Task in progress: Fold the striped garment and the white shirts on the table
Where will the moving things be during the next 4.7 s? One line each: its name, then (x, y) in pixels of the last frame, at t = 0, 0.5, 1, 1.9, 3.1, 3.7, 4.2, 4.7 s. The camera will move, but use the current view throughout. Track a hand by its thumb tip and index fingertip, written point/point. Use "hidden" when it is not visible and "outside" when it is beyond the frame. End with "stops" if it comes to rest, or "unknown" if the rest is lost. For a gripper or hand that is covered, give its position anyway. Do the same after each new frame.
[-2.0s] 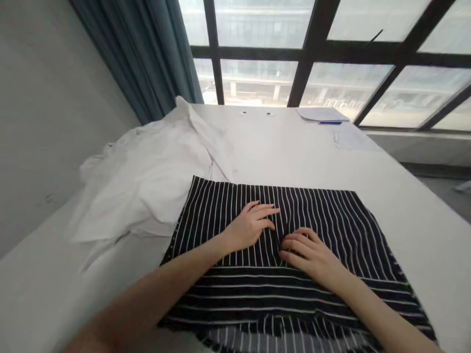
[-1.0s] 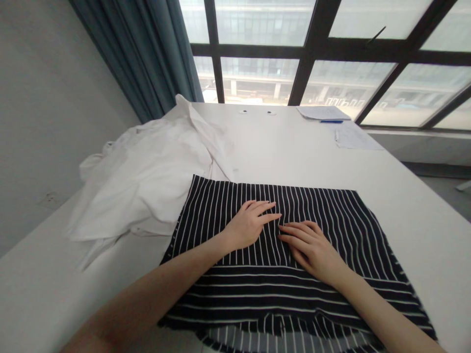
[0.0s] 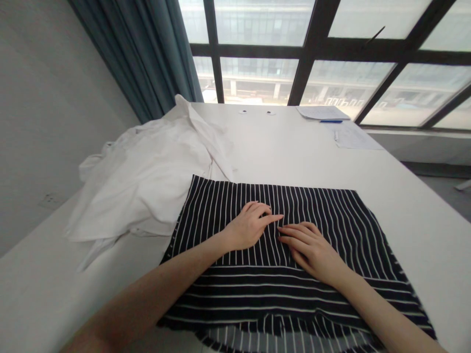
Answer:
right hand: (291, 245)/(278, 240) (292, 246)/(278, 242) (291, 246)/(276, 241) (291, 246)/(277, 241) (292, 249)/(277, 246) (293, 252)/(279, 252) (293, 254)/(280, 255) (294, 245)/(279, 240)

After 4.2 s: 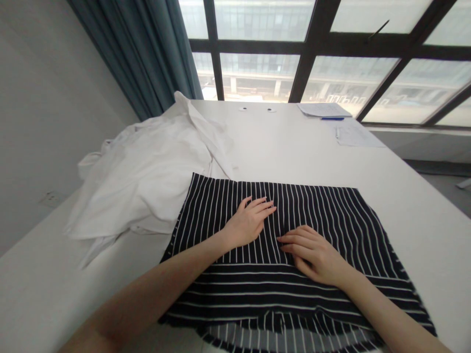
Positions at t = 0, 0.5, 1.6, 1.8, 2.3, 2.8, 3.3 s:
right hand: (294, 252)/(281, 254) (295, 243)/(280, 239) (293, 244)/(279, 240) (294, 245)/(279, 241) (294, 248)/(279, 244) (294, 253)/(277, 251) (294, 253)/(276, 253)

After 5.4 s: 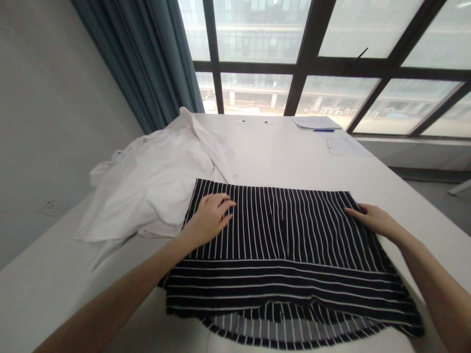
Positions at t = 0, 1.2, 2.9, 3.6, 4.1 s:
black and white striped garment: (284, 250) (298, 252) stops
left hand: (229, 214)/(235, 205) (218, 258)/(231, 236) (198, 276)/(197, 277) (220, 316)/(229, 302) (197, 320)/(220, 307)
right hand: (344, 206)/(355, 217) (394, 260)/(398, 260) (402, 253)/(408, 261) (404, 253)/(409, 261) (406, 254)/(410, 263)

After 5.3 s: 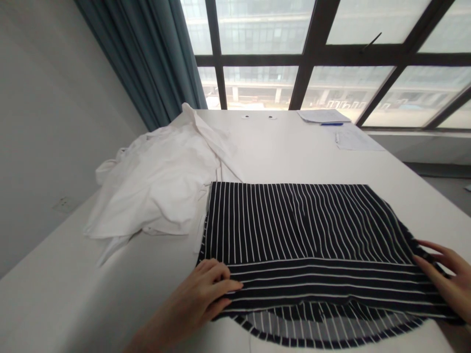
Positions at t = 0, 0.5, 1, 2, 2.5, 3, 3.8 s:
black and white striped garment: (307, 250) (307, 250) (307, 250) (256, 255) (250, 256) (250, 255) (253, 252)
left hand: (224, 294)/(242, 287) (219, 301)/(241, 285) (218, 304)/(242, 288) (235, 198)/(226, 178) (219, 202)/(216, 177) (219, 198)/(214, 180) (214, 191)/(217, 179)

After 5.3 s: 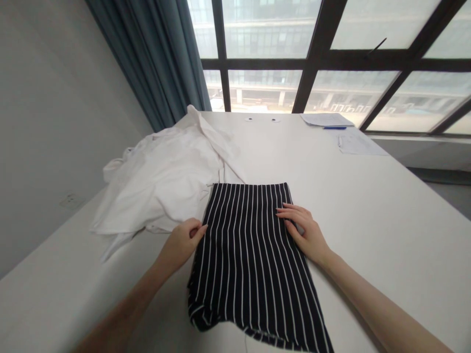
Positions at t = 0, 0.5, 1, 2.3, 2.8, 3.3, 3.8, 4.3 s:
black and white striped garment: (252, 255) (252, 254) (251, 255) (251, 254) (252, 253) (254, 249) (260, 236) (257, 237)
left hand: (207, 225)/(198, 238) (205, 225)/(210, 220) (240, 222)/(248, 205) (230, 190)/(236, 189) (250, 215)/(254, 200) (250, 213)/(253, 198) (236, 218)/(244, 211) (206, 250)/(221, 247)
right hand: (286, 222)/(276, 218) (263, 262)/(247, 252) (262, 290)/(245, 254) (285, 216)/(280, 203) (281, 225)/(274, 211) (269, 297)/(252, 260) (263, 303)/(253, 280) (263, 276)/(256, 283)

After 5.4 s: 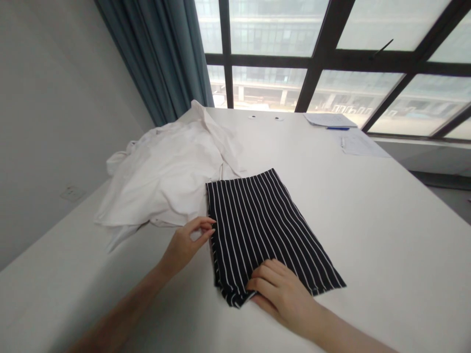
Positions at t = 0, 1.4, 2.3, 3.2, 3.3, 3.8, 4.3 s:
left hand: (212, 230)/(213, 224) (226, 242)/(230, 224) (224, 208)/(225, 183) (228, 224)/(239, 227) (224, 243)/(238, 250) (223, 254)/(225, 259) (222, 248)/(226, 254)
right hand: (248, 301)/(246, 291) (257, 300)/(249, 295) (289, 251)/(278, 233) (274, 297)/(267, 278) (275, 290)/(271, 284) (281, 275)/(278, 280) (281, 276)/(279, 281)

